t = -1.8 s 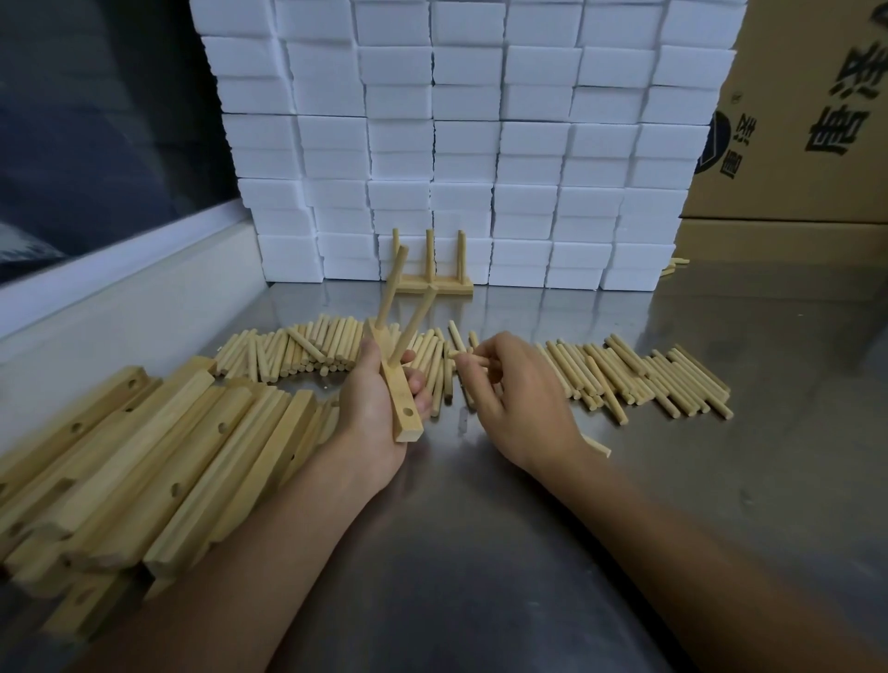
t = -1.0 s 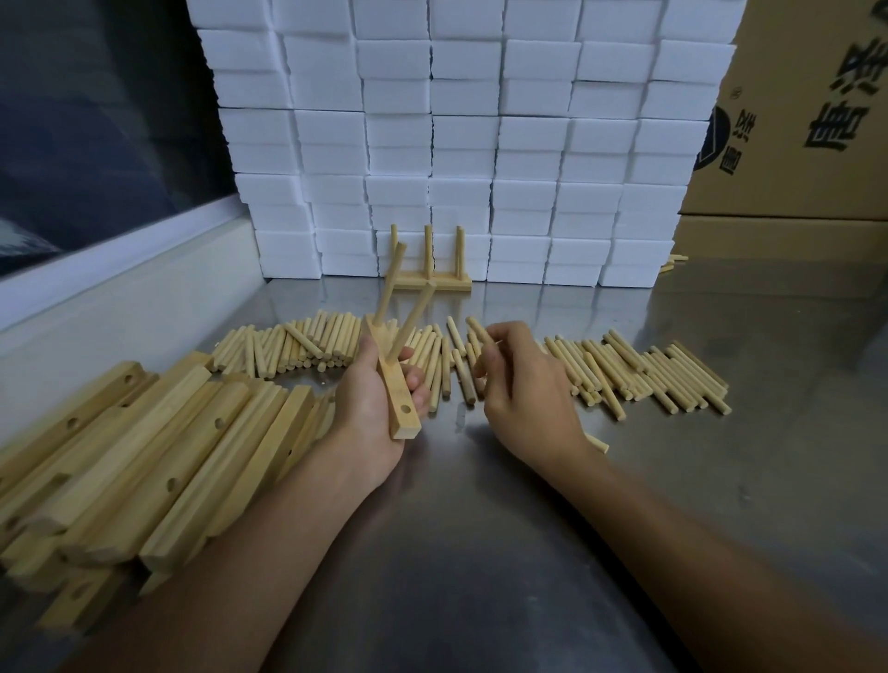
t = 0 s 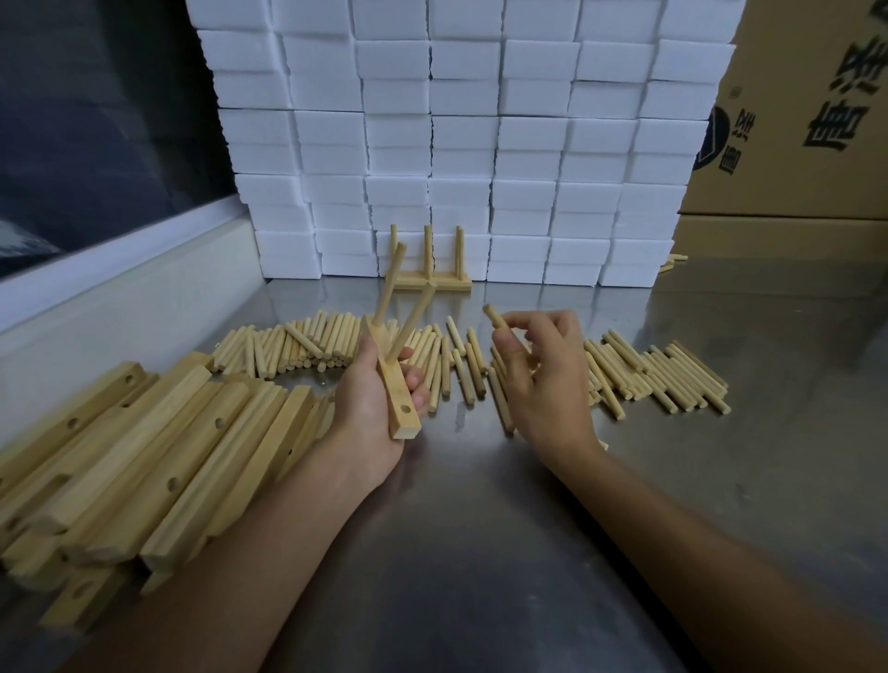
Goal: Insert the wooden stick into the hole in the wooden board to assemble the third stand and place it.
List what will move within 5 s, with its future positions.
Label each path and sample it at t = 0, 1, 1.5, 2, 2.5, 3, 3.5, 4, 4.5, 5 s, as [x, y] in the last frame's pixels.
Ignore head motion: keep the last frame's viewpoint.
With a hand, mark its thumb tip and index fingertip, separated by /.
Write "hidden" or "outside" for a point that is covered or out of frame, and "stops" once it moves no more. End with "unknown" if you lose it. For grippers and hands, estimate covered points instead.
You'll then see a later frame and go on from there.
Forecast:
wooden board with two upright dowels: [395, 383] [390, 382] [390, 381] [389, 383] [388, 387] [386, 386] [387, 386] [371, 378] [382, 385] [372, 377]
wooden dowel: [508, 333] [479, 350] [472, 346] [434, 365] [416, 366] [413, 373] [411, 373] [413, 372] [403, 373] [416, 369]
left hand: [371, 326]/[417, 354] [362, 330]/[410, 353] [364, 329]/[411, 352] [363, 329]/[415, 352] [362, 335]/[416, 343] [364, 336]/[420, 346] [363, 339]/[414, 349] [345, 341]/[397, 352] [360, 338]/[414, 345] [342, 342]/[397, 347]
right hand: [499, 327]/[496, 326] [472, 348]/[461, 315] [463, 338]/[452, 330] [449, 331]/[438, 331] [423, 349]/[424, 341] [411, 359]/[433, 357] [419, 361]/[410, 362] [418, 357]/[406, 368] [407, 358]/[396, 362] [425, 354]/[409, 363]

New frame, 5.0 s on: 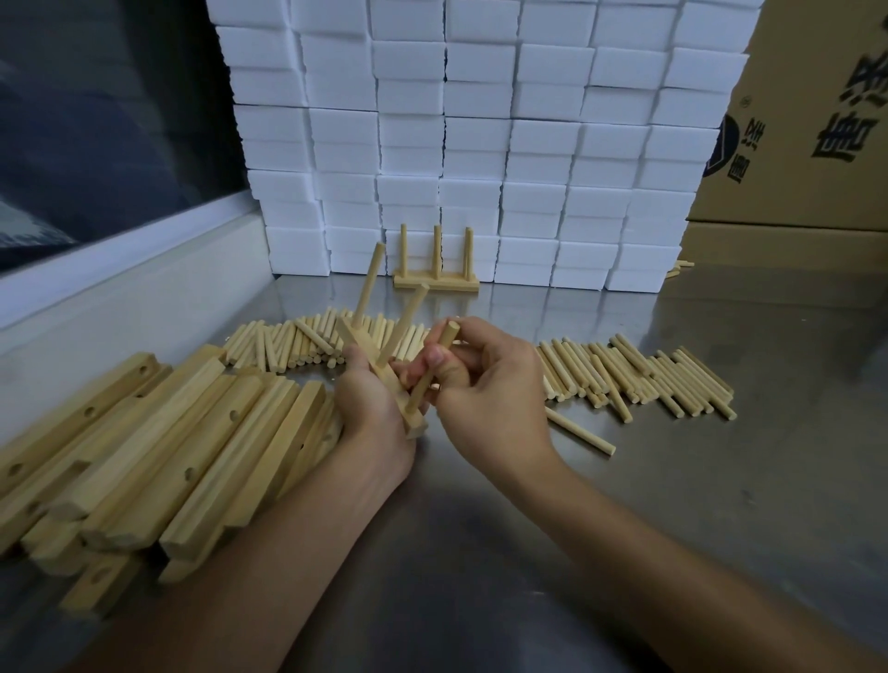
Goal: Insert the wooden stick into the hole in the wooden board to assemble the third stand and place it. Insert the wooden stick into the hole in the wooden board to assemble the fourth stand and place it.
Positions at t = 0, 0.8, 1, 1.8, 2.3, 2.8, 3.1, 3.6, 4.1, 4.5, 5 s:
wooden board with two upright dowels: [383, 375] [420, 357] [413, 352] [448, 294] [439, 288] stops
wooden dowel: [433, 366] [489, 310] [490, 311] [495, 257] [478, 256] stops
wooden board with drilled holes: hidden hidden hidden hidden hidden hidden hidden [299, 453] [299, 459] [346, 395] [430, 405]
left hand: [354, 339]/[407, 345] [398, 335]/[410, 337] [400, 334]/[409, 335] [373, 346]/[354, 358] [379, 364]/[354, 366] [384, 360]/[355, 366] [382, 347]/[358, 356] [358, 368]/[308, 344] [356, 421]/[321, 385] [374, 337]/[372, 343] [453, 361]/[461, 353]
right hand: [438, 353]/[423, 361] [482, 331]/[476, 345] [473, 355]/[479, 356] [495, 290]/[493, 292] [478, 287]/[484, 284] [481, 294]/[481, 294] [478, 278]/[477, 281] [496, 336]/[491, 336] [513, 349]/[508, 347] stops

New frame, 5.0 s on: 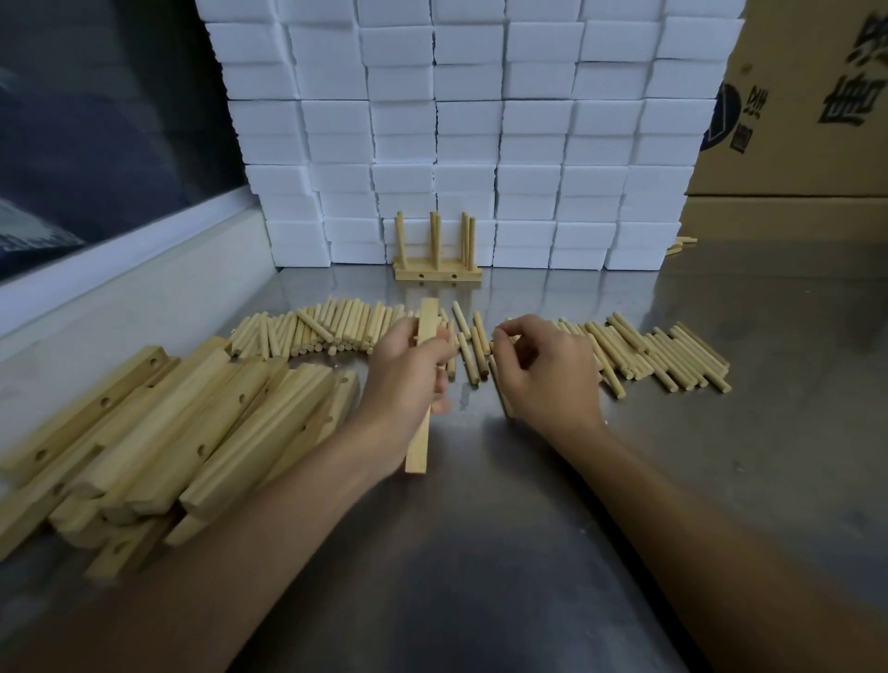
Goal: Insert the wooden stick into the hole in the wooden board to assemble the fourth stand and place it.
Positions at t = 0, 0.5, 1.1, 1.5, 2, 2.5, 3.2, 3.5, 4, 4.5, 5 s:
wooden board with drilled holes: [423, 386] [409, 412] [391, 364] [406, 336] [420, 341] [397, 345] [403, 347] [424, 350] [415, 349] [427, 337] [436, 345]
wooden dowel: hidden hidden hidden hidden [502, 354] [467, 328] [466, 335] [483, 338] [536, 350] [487, 338] [506, 336]
left hand: [445, 343]/[452, 335] [407, 368]/[415, 357] [397, 352]/[412, 347] [406, 323]/[410, 312] [419, 329]/[430, 331] [432, 331]/[426, 344] [429, 343]/[431, 352] [451, 353]/[453, 365] [444, 345]/[445, 361] [434, 338]/[449, 316] [453, 346]/[466, 323]
right hand: [501, 329]/[498, 333] [494, 345]/[491, 347] [488, 362]/[493, 349] [495, 365]/[507, 363] [502, 360]/[502, 359] [494, 344]/[495, 331] [497, 326]/[485, 323] [506, 319]/[491, 325] [560, 317]/[539, 322] [483, 334]/[476, 311] [500, 330]/[492, 313]

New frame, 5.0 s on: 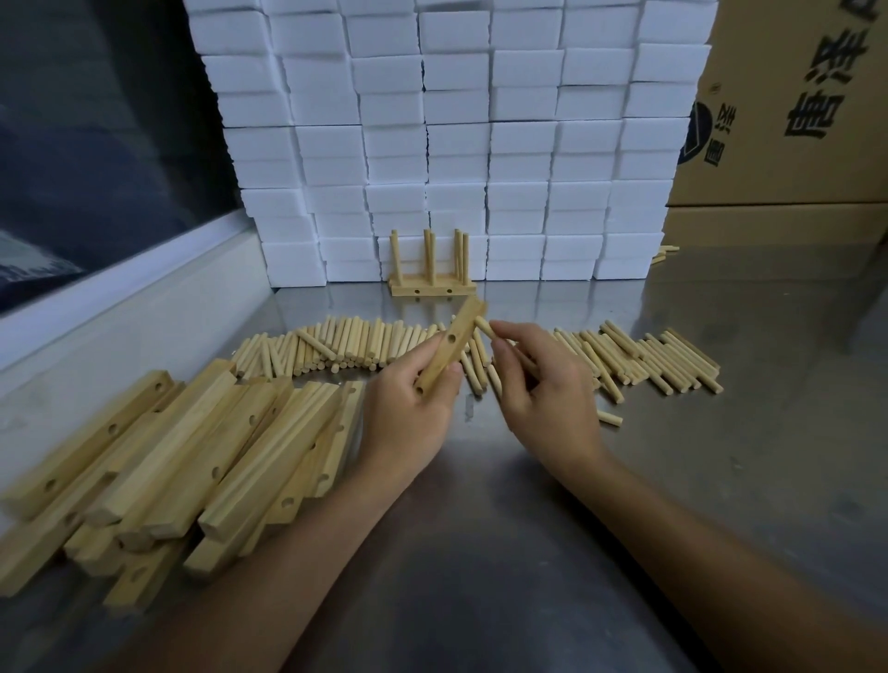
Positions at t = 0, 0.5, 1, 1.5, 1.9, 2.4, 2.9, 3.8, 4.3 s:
wooden board with drilled holes: [441, 358] [442, 369] [441, 369] [443, 369] [439, 374] [408, 383] [390, 386] stops
wooden dowel: [508, 347] [507, 352] [500, 348] [500, 345] [503, 334] [441, 300] [383, 299] [402, 298] [394, 294]
left hand: [457, 359]/[469, 336] [463, 358]/[457, 370] [463, 358]/[444, 389] [460, 361]/[446, 388] [448, 355]/[448, 378] [401, 345]/[439, 365] [374, 347]/[422, 359] [380, 341]/[426, 362] [379, 342]/[426, 364]
right hand: [502, 342]/[493, 325] [510, 346]/[499, 346] [505, 343]/[495, 346] [505, 335]/[490, 356] [491, 324]/[484, 324] [496, 359]/[494, 354] [496, 387]/[512, 390] [485, 354]/[508, 382] [466, 370]/[501, 390]

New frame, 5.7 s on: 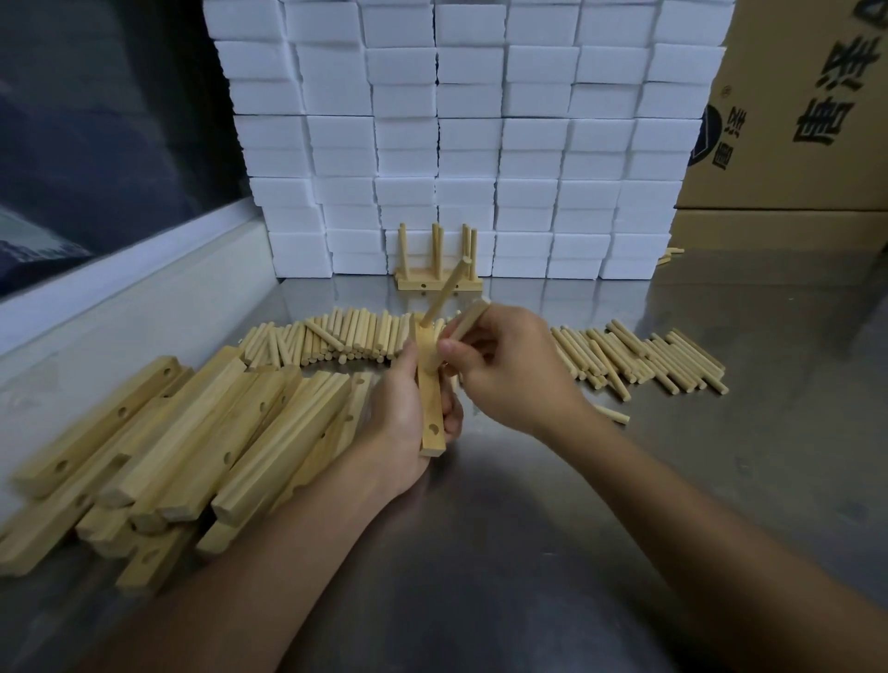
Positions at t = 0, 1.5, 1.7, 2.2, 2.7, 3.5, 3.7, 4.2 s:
wooden board with drilled holes: [429, 387] [425, 388] [424, 388] [410, 386] stops
wooden dowel: [445, 291] [442, 292] [436, 292] [406, 290] stops
wooden dowel: [461, 330] [442, 338] [440, 336] [414, 327] stops
wooden dowel: hidden hidden hidden [526, 388] [526, 388] [527, 370] [529, 342] [531, 320]
left hand: [415, 337]/[457, 370] [419, 341]/[457, 376] [413, 343]/[454, 374] [396, 341]/[432, 364] [398, 340]/[440, 364] stops
right hand: [443, 343]/[444, 349] [423, 347]/[429, 352] [416, 343]/[433, 354] [472, 367]/[492, 371] [548, 417]/[555, 404] [536, 374]/[552, 379] [533, 325]/[537, 330] [543, 258]/[529, 269]

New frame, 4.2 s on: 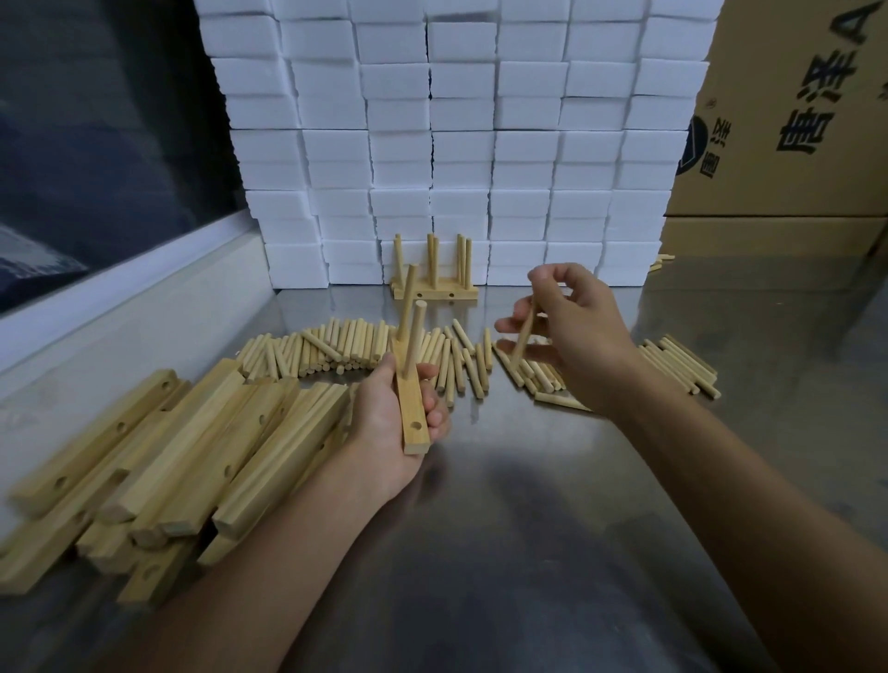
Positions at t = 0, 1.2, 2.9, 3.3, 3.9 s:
wooden board with drilled holes: [409, 395] [412, 387] [418, 386] [422, 384] [435, 377]
wooden dowel: [408, 300] [401, 296] [411, 297] [409, 297] [439, 292]
wooden dowel: [413, 339] [413, 329] [420, 332] [421, 323] [451, 327]
wooden dowel: [526, 330] [491, 304] [432, 363] [429, 364] hidden
left hand: [396, 351]/[440, 373] [392, 343]/[436, 365] [395, 343]/[449, 353] [416, 355]/[437, 351] [421, 348]/[438, 369]
right hand: [537, 268]/[523, 279] [488, 311]/[468, 314] [418, 374]/[426, 375] [417, 325]/[416, 336] [441, 328]/[475, 376]

